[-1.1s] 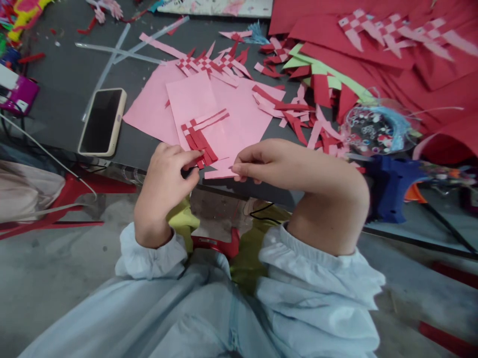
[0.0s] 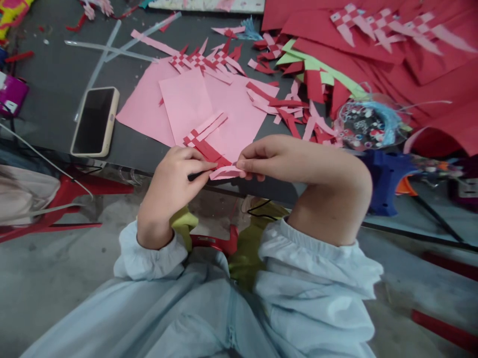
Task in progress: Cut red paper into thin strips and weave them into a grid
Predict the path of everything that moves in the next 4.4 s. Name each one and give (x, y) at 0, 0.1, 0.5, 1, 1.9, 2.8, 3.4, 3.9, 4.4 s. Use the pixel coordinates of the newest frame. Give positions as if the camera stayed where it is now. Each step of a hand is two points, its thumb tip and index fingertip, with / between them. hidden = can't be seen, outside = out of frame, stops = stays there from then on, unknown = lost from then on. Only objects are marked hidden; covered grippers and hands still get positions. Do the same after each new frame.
folded pink paper strip: (227, 172) (226, 172) (224, 172) (221, 172) (217, 164) (210, 162) (220, 157) (220, 159) (219, 163)
left hand: (210, 172)/(217, 167) (208, 172)/(216, 166) (204, 173)/(212, 163) (199, 169)/(212, 160) (196, 170)/(208, 158) (199, 168)/(206, 154) (208, 168)/(205, 157) (198, 165)/(206, 155) (205, 165)/(212, 165)
right hand: (240, 170)/(250, 182) (238, 169)/(249, 181) (234, 168)/(245, 179) (232, 167)/(241, 177) (222, 155)/(232, 169) (224, 156)/(232, 171) (236, 147)/(239, 164) (233, 152)/(244, 169) (232, 158)/(241, 173)

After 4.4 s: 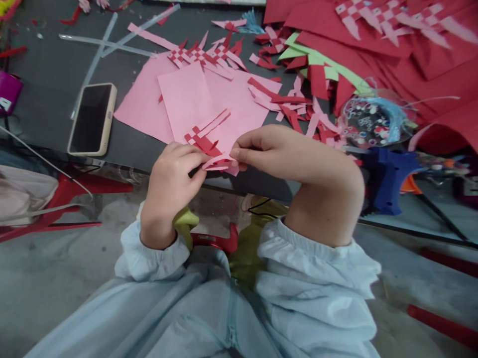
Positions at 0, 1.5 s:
folded pink paper strip: (220, 162) (210, 159)
left hand: (205, 164)/(212, 164) (211, 183)/(218, 181)
right hand: (233, 156)/(243, 172) (220, 155)/(225, 166)

